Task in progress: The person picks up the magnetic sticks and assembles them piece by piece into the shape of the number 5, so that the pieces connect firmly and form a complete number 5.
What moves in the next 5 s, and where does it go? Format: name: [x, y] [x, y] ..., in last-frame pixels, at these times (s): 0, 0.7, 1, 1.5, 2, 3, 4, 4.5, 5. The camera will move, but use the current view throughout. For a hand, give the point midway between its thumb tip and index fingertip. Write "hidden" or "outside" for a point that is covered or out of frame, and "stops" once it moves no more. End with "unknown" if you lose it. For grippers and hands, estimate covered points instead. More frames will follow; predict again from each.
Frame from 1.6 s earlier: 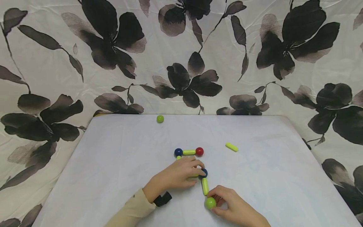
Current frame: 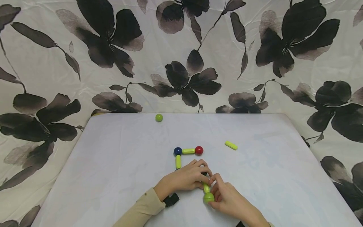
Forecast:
yellow-green magnetic stick: [231, 145] [231, 145] [231, 145] [231, 145] [231, 145] [231, 145] [222, 144] [214, 154] [205, 173]
left hand: [202, 186] [202, 187] [202, 187] [202, 183] [184, 174] [181, 172] stops
right hand: [203, 192] [201, 199] [202, 199] [201, 200] [212, 173] [225, 145] [217, 145] [209, 155] [199, 174]

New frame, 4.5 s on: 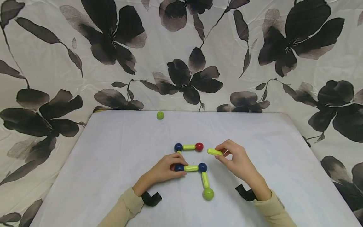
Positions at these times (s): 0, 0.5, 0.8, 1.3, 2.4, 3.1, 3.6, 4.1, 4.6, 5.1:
yellow-green magnetic stick: [215, 153] [206, 171] [197, 188] [197, 193] [194, 195] stops
right hand: [209, 154] [200, 172] [193, 188] [192, 193] [197, 194] stops

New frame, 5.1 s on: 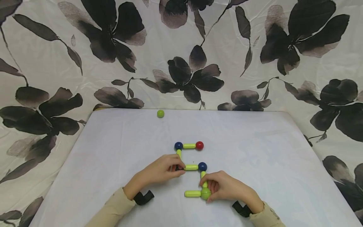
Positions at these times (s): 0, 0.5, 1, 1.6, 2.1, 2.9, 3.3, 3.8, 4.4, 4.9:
green magnetic ball: [161, 113] hidden hidden [158, 115] [160, 107] [167, 169] [173, 192] [177, 192] stops
left hand: [180, 170] [164, 118] [158, 113] [156, 113] [160, 108] [165, 171] [171, 193] [176, 195] [178, 189] [178, 191]

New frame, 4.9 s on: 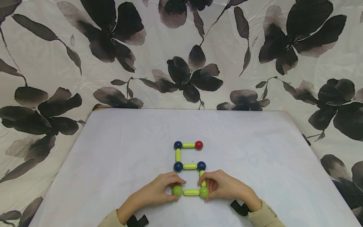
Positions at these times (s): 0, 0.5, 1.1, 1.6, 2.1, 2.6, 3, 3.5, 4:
green magnetic ball: [204, 192] [204, 192] [205, 192] [205, 192] [206, 191] [205, 192] [205, 192] [204, 187] [204, 182]
yellow-green magnetic stick: [192, 192] [192, 192] [192, 192] [192, 192] [192, 192] [193, 192] [192, 191] [192, 188] [192, 182]
green magnetic ball: [177, 191] [178, 191] [179, 192] [179, 192] [179, 192] [179, 192] [179, 191] [180, 187] [180, 182]
magnetic stick assembly with blue and red balls: [191, 166] [191, 166] [191, 166] [191, 166] [191, 166] [191, 166] [191, 166] [190, 163] [191, 158]
left hand: [178, 190] [178, 187] [175, 164] [176, 164] [179, 179] [180, 194] [180, 194] [180, 189] [179, 184]
right hand: [197, 191] [197, 191] [198, 191] [198, 191] [197, 190] [198, 192] [198, 192] [197, 188] [197, 182]

